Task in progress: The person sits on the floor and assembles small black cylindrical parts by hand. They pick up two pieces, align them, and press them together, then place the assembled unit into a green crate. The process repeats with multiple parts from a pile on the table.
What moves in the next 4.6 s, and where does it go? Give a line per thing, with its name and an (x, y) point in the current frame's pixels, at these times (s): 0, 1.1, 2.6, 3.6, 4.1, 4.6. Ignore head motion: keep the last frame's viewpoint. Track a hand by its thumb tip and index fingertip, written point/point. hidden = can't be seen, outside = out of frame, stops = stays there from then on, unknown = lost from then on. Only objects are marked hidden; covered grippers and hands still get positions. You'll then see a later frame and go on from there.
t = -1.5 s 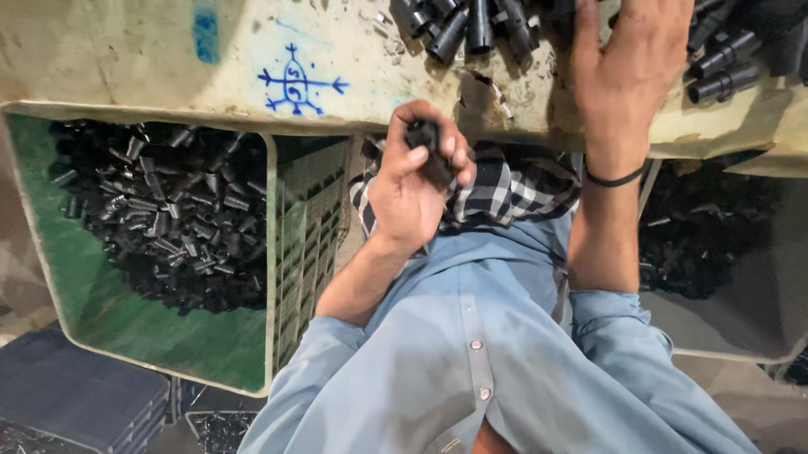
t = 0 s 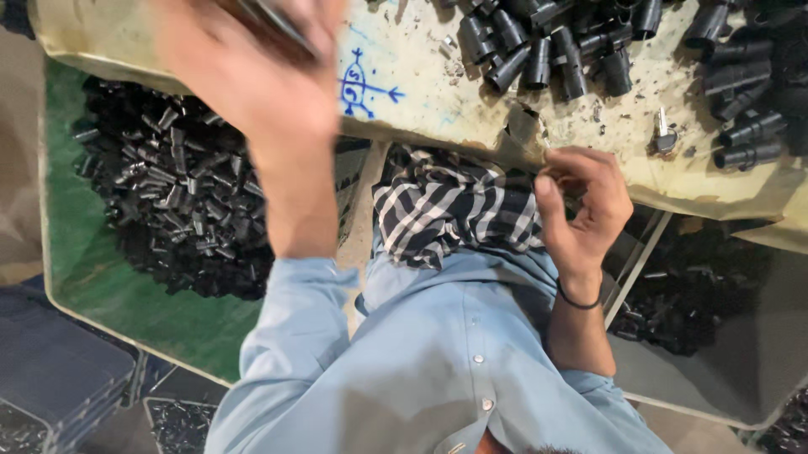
black cylindrical part: hidden (495, 169) (501, 179) (488, 170) (456, 168) (446, 154)
black cylindrical part: hidden (566, 187) (545, 208) (528, 199) (475, 206) (487, 188)
right hand: (543, 175)/(556, 156) (590, 203)/(594, 176) (552, 219)/(573, 203) (548, 214)/(581, 195) (508, 214)/(526, 211) unknown

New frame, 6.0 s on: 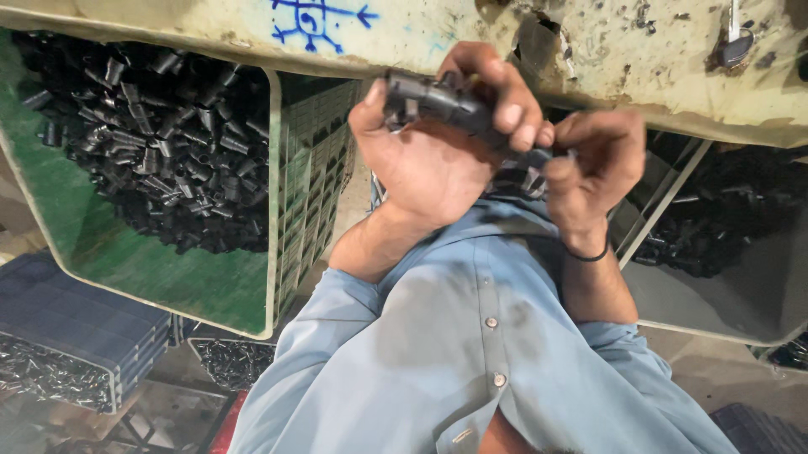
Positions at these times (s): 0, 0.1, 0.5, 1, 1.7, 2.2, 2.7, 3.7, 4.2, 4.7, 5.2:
black cylindrical part: (417, 98) (395, 103) (359, 105) (374, 91) (409, 94) (406, 92) (400, 95) (309, 101) (292, 97) (323, 84) (342, 90)
black cylindrical part: (470, 117) (453, 115) (416, 110) (433, 99) (462, 108) (460, 105) (458, 106) (366, 107) (347, 99) (380, 94) (400, 100)
black cylindrical part: (530, 153) (515, 139) (485, 121) (502, 118) (518, 130) (512, 123) (509, 123) (426, 115) (407, 103) (439, 105) (454, 113)
black cylindrical part: hidden hidden hidden (559, 121) (563, 153) (562, 137) (558, 140) (479, 119) (463, 106) (486, 111) (493, 121)
black cylindrical part: hidden hidden hidden hidden hidden hidden hidden hidden (538, 35) (542, 115) (543, 130)
left hand: (363, 90)/(482, 92) (344, 96)/(459, 89) (310, 106)/(415, 91) (331, 84)/(436, 79) (358, 87)/(470, 91) (354, 92)/(468, 85) (352, 94)/(473, 88) (278, 93)/(361, 92) (265, 93)/(337, 88) (292, 85)/(385, 78) (301, 93)/(408, 82)
right hand: (557, 156)/(579, 129) (576, 114)/(601, 90) (573, 6)/outside (545, 137)/(591, 99) (527, 159)/(570, 130) (543, 150)/(587, 126) (542, 153)/(594, 137) (555, 46)/(556, 3) (541, 63)/(550, 19) (525, 136)/(564, 94) (561, 124)/(553, 110)

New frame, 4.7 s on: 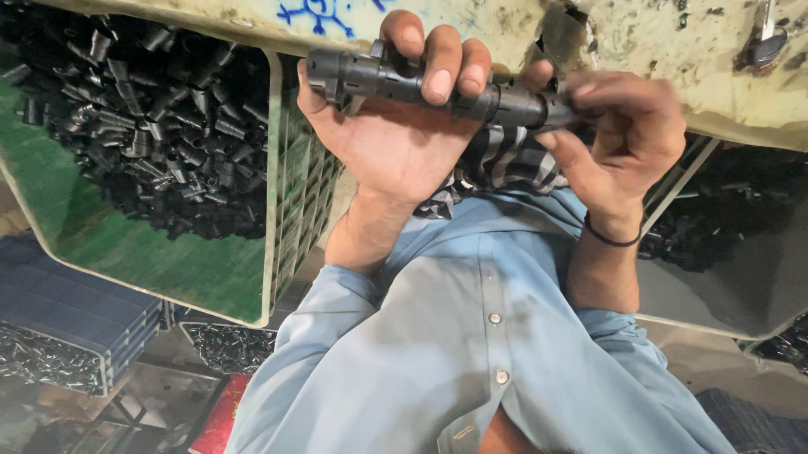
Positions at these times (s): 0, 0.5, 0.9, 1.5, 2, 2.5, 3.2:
black cylindrical part: (341, 72) (360, 79) (364, 85) (402, 70) (381, 51) (392, 36) (274, 67)
black cylindrical part: (401, 84) (422, 92) (426, 93) (438, 93) (406, 85) (414, 76) (315, 97)
black cylindrical part: (465, 98) (479, 108) (477, 108) (471, 115) (427, 114) (433, 111) (337, 127)
black cylindrical part: (515, 107) (521, 118) (513, 119) (507, 128) (456, 138) (460, 137) (371, 143)
black cylindrical part: (566, 111) (563, 126) (555, 126) (543, 141) (479, 164) (482, 164) (404, 157)
left hand: (305, 71)/(409, 68) (315, 80)/(433, 74) (318, 81)/(434, 68) (348, 45)/(453, 82) (325, 48)/(434, 75) (354, 62)/(430, 49) (274, 120)/(304, 92)
right hand: (547, 133)/(590, 89) (586, 121)/(573, 105) (581, 123)/(569, 102) (542, 157)/(557, 121) (499, 173)/(506, 128) (496, 164)/(491, 125) (407, 170)/(402, 131)

